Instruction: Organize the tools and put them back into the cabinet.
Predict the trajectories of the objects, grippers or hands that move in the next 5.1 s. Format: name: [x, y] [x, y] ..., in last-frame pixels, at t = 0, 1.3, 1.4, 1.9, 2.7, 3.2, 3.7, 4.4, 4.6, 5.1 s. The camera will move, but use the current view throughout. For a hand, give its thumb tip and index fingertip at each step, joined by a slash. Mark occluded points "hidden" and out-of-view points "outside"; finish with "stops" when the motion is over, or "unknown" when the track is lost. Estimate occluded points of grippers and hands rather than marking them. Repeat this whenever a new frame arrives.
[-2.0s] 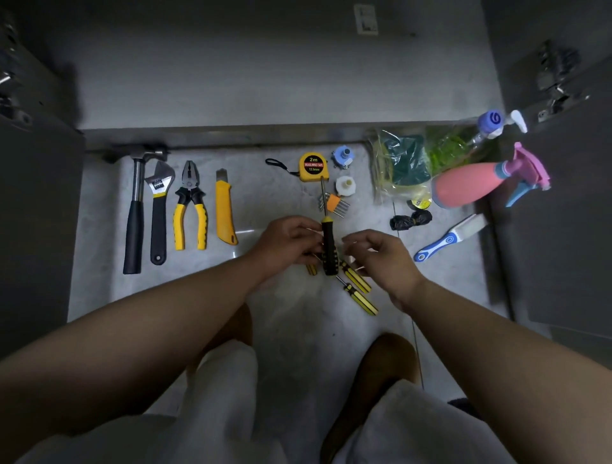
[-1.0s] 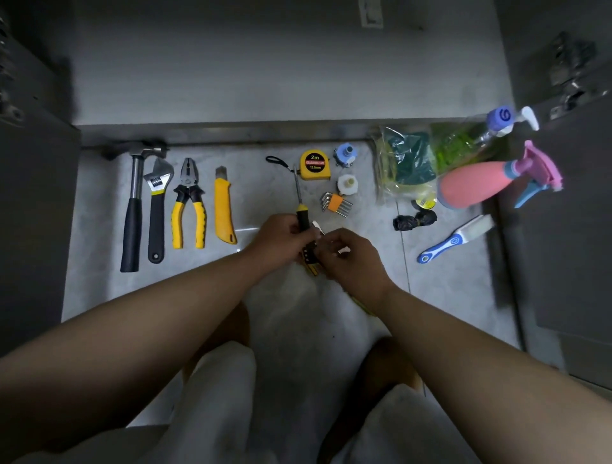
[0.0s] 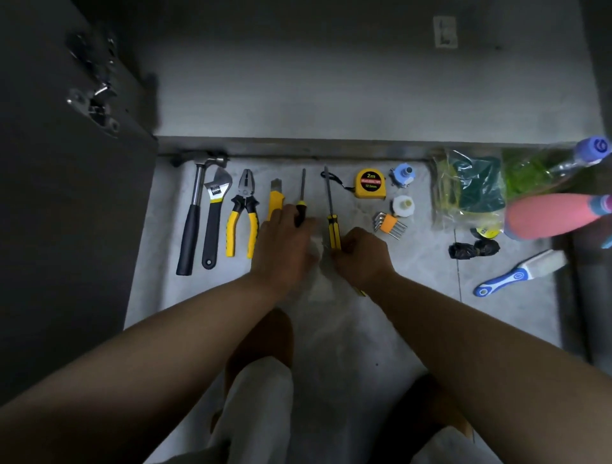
screwdriver with black dotted grip: [301, 207] [295, 196] stops
long yellow striped screwdriver: [332, 212] [313, 202] stops
long yellow striped screwdriver: hidden hidden hidden hidden [386, 305] [433, 300] [359, 228] [343, 207] [334, 204] [331, 200]
small yellow screwdriver: [384, 298] [384, 298] [384, 298] [384, 298] [384, 298] [370, 254] [379, 299] stops
left hand: [310, 250]/[313, 218] [298, 250]/[289, 200] [280, 257]/[282, 208] [276, 233]/[278, 196] [320, 255]/[335, 234] [367, 289]/[378, 252] [335, 256]/[341, 251] [309, 237]/[316, 213] stops
right hand: [334, 249]/[342, 249] [324, 236]/[329, 231] [333, 246]/[338, 240] [353, 277]/[370, 261] [386, 313]/[391, 298] [422, 305]/[428, 304] [358, 236]/[356, 225] [339, 220]/[347, 217] [330, 217]/[341, 213] [333, 222]/[339, 213]

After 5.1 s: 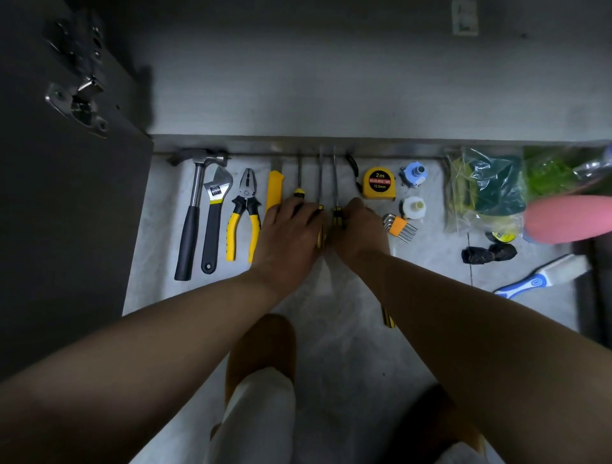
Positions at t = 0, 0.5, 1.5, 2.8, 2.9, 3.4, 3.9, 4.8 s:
small yellow screwdriver: [387, 313] [387, 313] [386, 289] hidden hidden [381, 249] [375, 205] [386, 181]
black voltage tester pen: hidden hidden [388, 277] [367, 268] [369, 269] [373, 262] [378, 219] [373, 204]
yellow tape measure: [379, 183] [379, 183] [379, 183] [435, 294] [435, 295] [450, 293] stops
left hand: [317, 241]/[317, 214] [316, 243]/[315, 214] [366, 323]/[383, 290] [359, 301]/[374, 267] [359, 301]/[375, 264] [361, 275]/[365, 244] [360, 225]/[358, 201] [360, 223]/[365, 195]
right hand: [338, 224]/[345, 215] [338, 223]/[348, 213] [377, 302]/[388, 295] [419, 307]/[434, 276] [416, 300]/[436, 274] [366, 279]/[373, 276] [381, 244]/[383, 239] [377, 270]/[372, 225]

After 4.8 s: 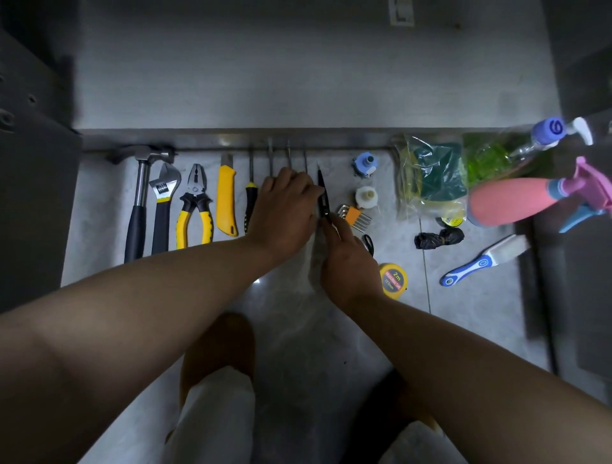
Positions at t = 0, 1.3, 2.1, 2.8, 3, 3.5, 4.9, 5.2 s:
small yellow screwdriver: [306, 166] [308, 187] stops
yellow tape measure: [392, 280] [392, 280] [392, 280] [396, 263] [392, 244] [384, 224] [377, 202] [377, 202]
hex key set in orange holder: [353, 216] [366, 230] [363, 234] [365, 229] [363, 225] [353, 213] [347, 202] [347, 202]
white round plastic fitting: [366, 197] [357, 190] [343, 156] stops
left hand: [313, 214]/[317, 187] [340, 215]/[356, 193] [331, 194]/[345, 154] [345, 240]/[361, 231] [343, 240]/[354, 231] [346, 257]/[359, 220] [238, 242]/[246, 246] [150, 273]/[127, 245]
right hand: [333, 261]/[325, 216] [376, 251]/[373, 235] [360, 202]/[365, 159] [378, 274]/[399, 256] [380, 257]/[398, 239] [374, 274]/[385, 229] [323, 272]/[320, 244] [257, 272]/[250, 249]

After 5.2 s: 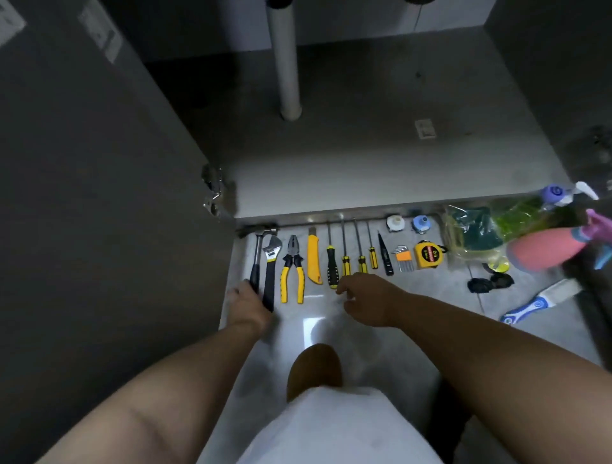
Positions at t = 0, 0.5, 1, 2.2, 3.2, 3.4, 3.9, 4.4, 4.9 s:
claw hammer with black handle: [256, 265] [258, 266] [296, 280] [324, 246] outside [466, 45] [276, 148] [255, 151] [253, 144]
adjustable wrench: [270, 272] [270, 272] [270, 272] [276, 275] [471, 73] [460, 111] [382, 163] [341, 174] [333, 180]
left hand: [267, 309]/[252, 290] [264, 296]/[259, 291] [295, 317]/[296, 306] [284, 294]/[286, 294] [472, 143]/[497, 143] [447, 153]/[449, 153] [280, 180]/[277, 172] [261, 171]/[255, 162] [253, 160]/[255, 150]
right hand: [346, 302]/[338, 288] [332, 303]/[331, 309] [294, 293]/[298, 300] [329, 258]/[329, 258] [484, 100]/[463, 107] [455, 142]/[472, 131] [389, 156]/[378, 171] [349, 177]/[334, 180] [339, 184]/[328, 185]

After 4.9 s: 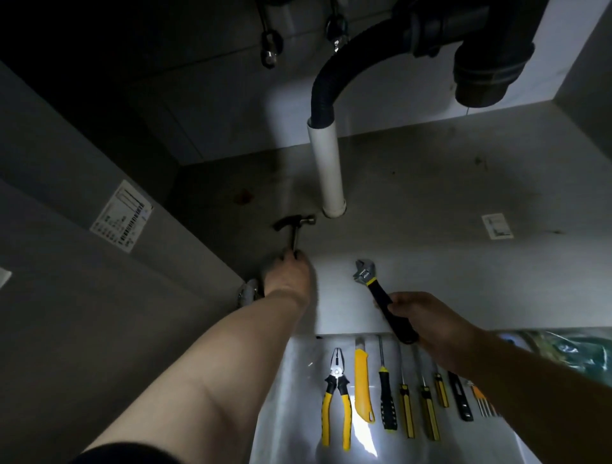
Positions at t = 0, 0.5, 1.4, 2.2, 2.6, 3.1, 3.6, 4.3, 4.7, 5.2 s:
claw hammer with black handle: [293, 246] [279, 246] [275, 263] stops
adjustable wrench: [383, 300] [378, 308] [329, 280] [300, 262] stops
yellow-handled pliers: [337, 390] [337, 390] [337, 390] [337, 390] [337, 390] [338, 387] [319, 393] [327, 284] [326, 266] [323, 264]
yellow utility knife: [362, 381] [362, 381] [362, 381] [362, 381] [362, 381] [362, 381] [356, 370] [379, 297] [366, 275] [360, 276]
left hand: [291, 269]/[294, 253] [283, 266]/[280, 253] [336, 285]/[340, 284] [298, 288]/[304, 257] [323, 326]/[327, 308] [361, 416]/[328, 384] [335, 421]/[309, 394] [344, 309]/[320, 296] [341, 290]/[321, 269] [331, 306]/[335, 278]
right hand: [391, 308]/[377, 306] [386, 321]/[372, 318] [369, 312]/[363, 306] [389, 335]/[380, 304] [400, 349]/[387, 319] [391, 406]/[379, 402] [350, 396]/[366, 369] [374, 323]/[391, 318] [360, 292]/[375, 281] [357, 303]/[364, 272]

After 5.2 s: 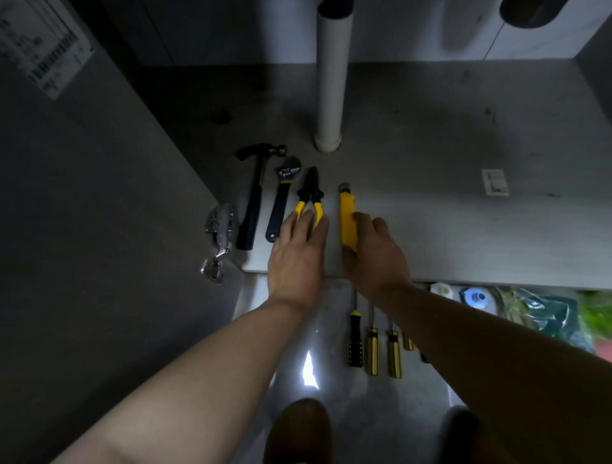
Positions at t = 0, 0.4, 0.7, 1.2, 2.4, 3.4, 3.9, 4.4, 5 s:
yellow utility knife: [348, 218] [337, 208] [336, 204] [336, 204] [336, 204] [336, 204] [333, 186] [339, 183] [339, 183]
screwdriver with black dotted grip: [356, 321] [356, 321] [356, 321] [356, 321] [394, 236] [374, 195] [374, 195] [372, 195] [363, 196]
long yellow striped screwdriver: [372, 326] [372, 326] [372, 326] [377, 330] [478, 268] [410, 200] [409, 199] [410, 199] [394, 194]
left hand: [314, 244]/[323, 215] [307, 244]/[318, 212] [323, 271]/[324, 256] [364, 367]/[372, 329] [390, 294]/[404, 250] [357, 238]/[361, 190] [339, 229]/[345, 191] [379, 233]/[380, 202] [365, 231]/[366, 202]
right hand: [344, 243]/[355, 211] [341, 237]/[345, 204] [372, 264]/[369, 246] [371, 361]/[369, 343] [461, 323]/[454, 310] [405, 247]/[401, 212] [406, 243]/[402, 214] [406, 242]/[402, 214] [391, 240]/[385, 205]

